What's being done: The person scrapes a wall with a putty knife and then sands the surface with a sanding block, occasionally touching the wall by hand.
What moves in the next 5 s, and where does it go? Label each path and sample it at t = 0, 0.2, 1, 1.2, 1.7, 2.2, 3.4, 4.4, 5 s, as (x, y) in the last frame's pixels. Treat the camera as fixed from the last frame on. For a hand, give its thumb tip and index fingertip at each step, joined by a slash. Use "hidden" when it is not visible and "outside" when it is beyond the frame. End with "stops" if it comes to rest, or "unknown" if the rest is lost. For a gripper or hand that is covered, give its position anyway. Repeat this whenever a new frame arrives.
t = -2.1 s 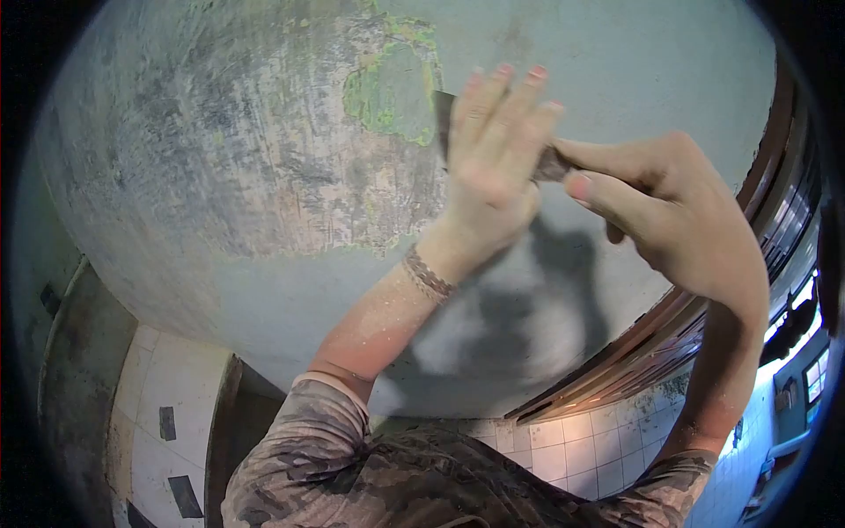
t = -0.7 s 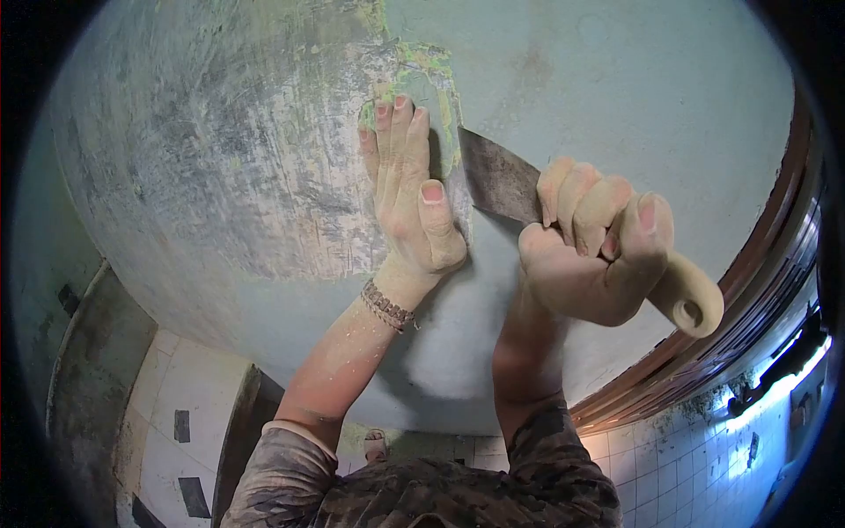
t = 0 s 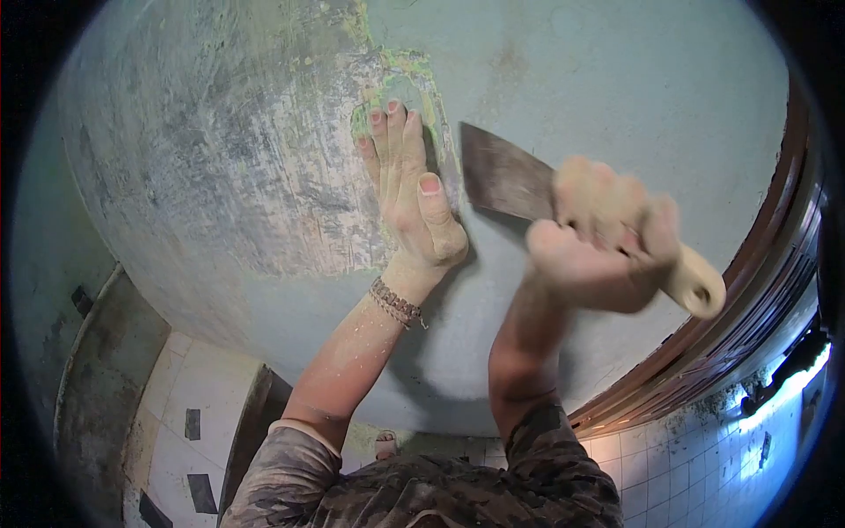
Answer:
putty knife with wooden handle: (581, 211) (560, 201) (564, 197) (583, 199) (559, 177) (562, 163) (559, 133) (586, 100) (565, 68)
right hand: (656, 201)/(629, 247) (620, 178)/(601, 227) (652, 207)/(620, 247) (656, 188)/(625, 238) (631, 145)/(595, 198) (649, 153)/(604, 203) (606, 80)/(581, 138) (626, 39)/(595, 87) outside/(600, 67)

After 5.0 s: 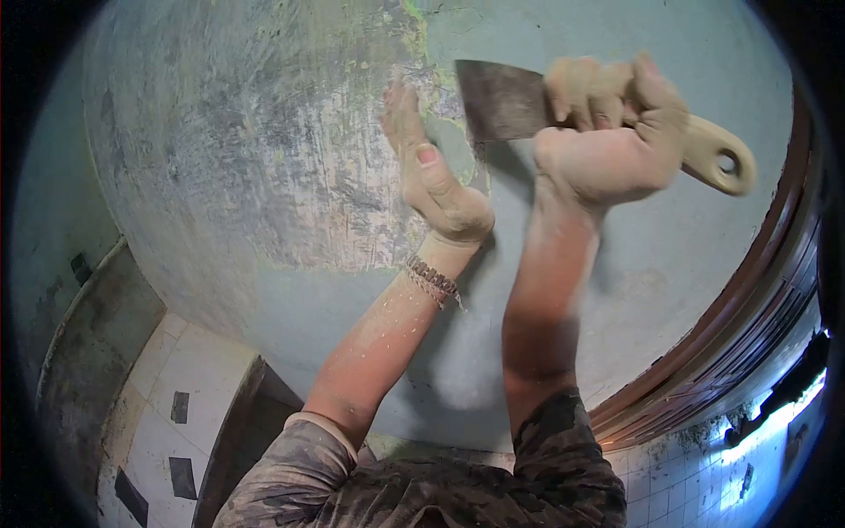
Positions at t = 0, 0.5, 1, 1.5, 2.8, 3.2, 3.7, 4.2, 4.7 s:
putty knife with wooden handle: (601, 116) (589, 100) (593, 140) (556, 160) (593, 240) (559, 208) (594, 175) (587, 203) (567, 224)
left hand: (428, 148)/(408, 88) (415, 143)/(400, 88) (431, 154)/(419, 99) (440, 163)/(430, 107) (457, 193)/(445, 133) (438, 196)/(426, 138) (428, 178)/(414, 122) (432, 186)/(426, 129) (453, 195)/(442, 138)
right hand: (655, 68)/(627, 118) (636, 38)/(617, 93) (630, 86)/(603, 134) (601, 111)/(577, 163) (638, 227)/(612, 258) (599, 181)/(568, 216) (613, 116)/(588, 170) (627, 173)/(611, 219) (609, 196)/(576, 236)

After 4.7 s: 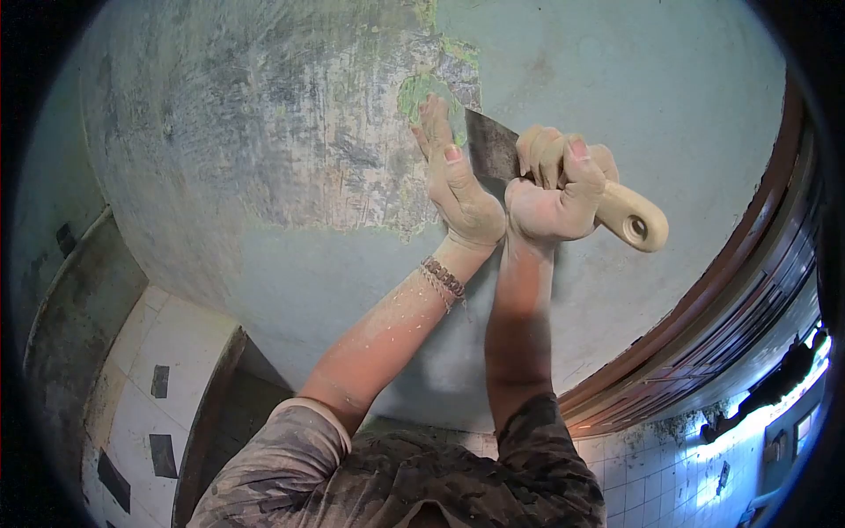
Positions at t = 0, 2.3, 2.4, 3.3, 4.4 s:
putty knife with wooden handle: (558, 173) (577, 192) (528, 164) (553, 188) (552, 195)
left hand: (452, 147)/(443, 98) (441, 164)/(421, 119) (448, 160)/(427, 118) (452, 166)/(436, 110) (430, 167)/(427, 126)
right hand: (597, 150)/(567, 185) (556, 153)/(541, 172) (522, 132)/(505, 161) (571, 151)/(538, 184) (563, 151)/(530, 181)

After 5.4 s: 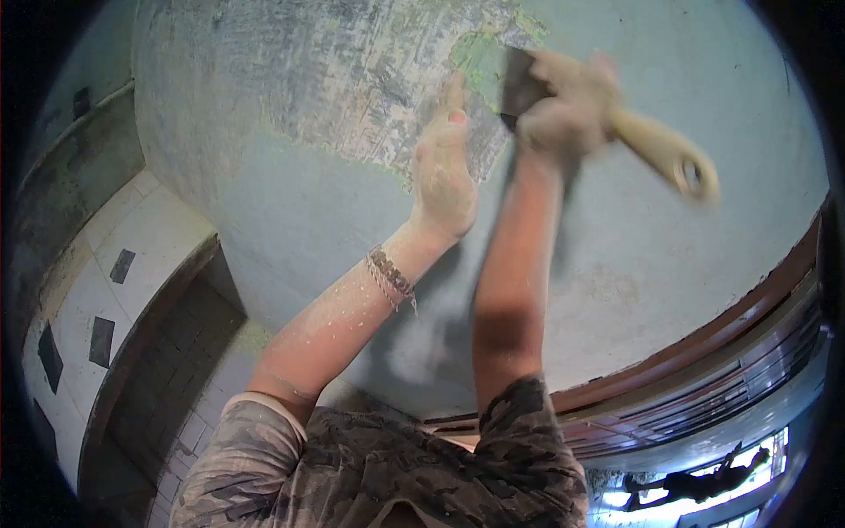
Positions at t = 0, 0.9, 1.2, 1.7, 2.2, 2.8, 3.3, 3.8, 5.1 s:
putty knife with wooden handle: (594, 112) (590, 96) (556, 92) (600, 144) (618, 148) (614, 121) (639, 130) (619, 77) (561, 124)
left hand: (454, 110)/(460, 75) (441, 101)/(445, 70) (445, 101)/(449, 70) (432, 97)/(445, 69) (449, 104)/(452, 72) (447, 108)/(450, 72) (444, 107)/(448, 72) (446, 109)/(449, 72) (433, 85)/(432, 53)
right hand: (629, 80)/(585, 106) (598, 44)/(566, 71) (573, 47)/(535, 75) (626, 106)/(583, 135) (617, 93)/(579, 121) (614, 72)/(594, 109) (627, 72)/(597, 107) (601, 18)/(581, 47) (541, 79)/(525, 125)

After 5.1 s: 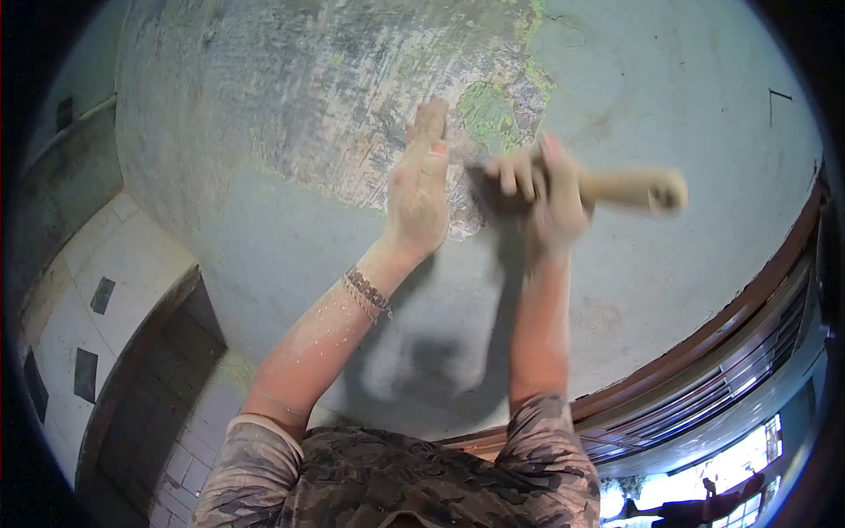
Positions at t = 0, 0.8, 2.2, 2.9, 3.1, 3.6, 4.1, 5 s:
putty knife with wooden handle: (568, 187) (509, 404) (485, 225) (487, 215) (368, 321) (126, 292) (115, 298) (115, 298)
dark gray sandpaper piece: (102, 294) (102, 294) (102, 294) (102, 294) (102, 294) (102, 294) (100, 286) (221, 251)
left hand: (447, 141)/(441, 102) (524, 134)/(535, 74) (498, 169)/(520, 149) (500, 164)/(515, 153) (363, 271)/(373, 261) (140, 301)/(139, 310) (101, 292)/(93, 296) (201, 268)/(208, 261)
right hand: (552, 143)/(535, 187) (516, 380)/(494, 400) (481, 200)/(500, 170) (485, 206)/(501, 174) (414, 297)/(424, 275) (251, 361)/(258, 349) (142, 337)/(149, 325) (197, 259)/(227, 252)

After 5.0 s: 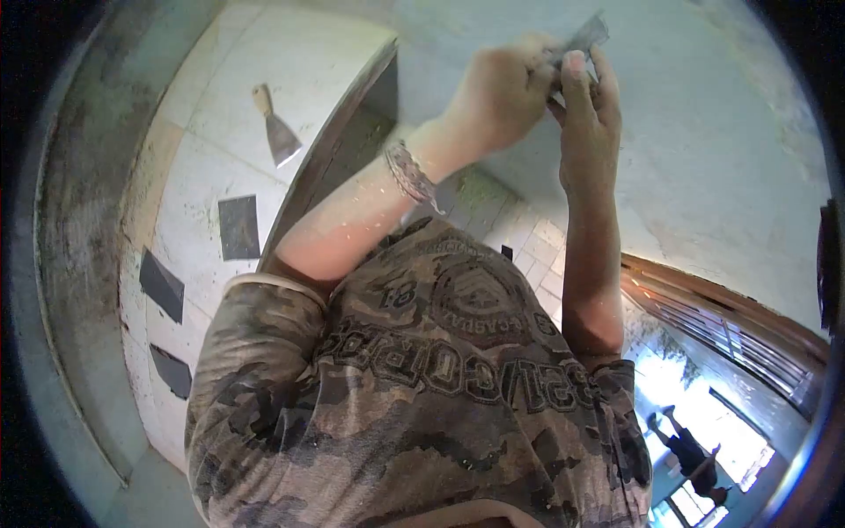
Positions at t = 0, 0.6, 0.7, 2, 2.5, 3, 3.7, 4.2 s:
dark gray sandpaper piece: (578, 48) (807, 265) (814, 237) hidden hidden hidden hidden hidden
left hand: (555, 70)/(554, 56) (793, 189)/(813, 192) unknown
right hand: (569, 61)/(580, 49) (806, 257)/(822, 253) unknown

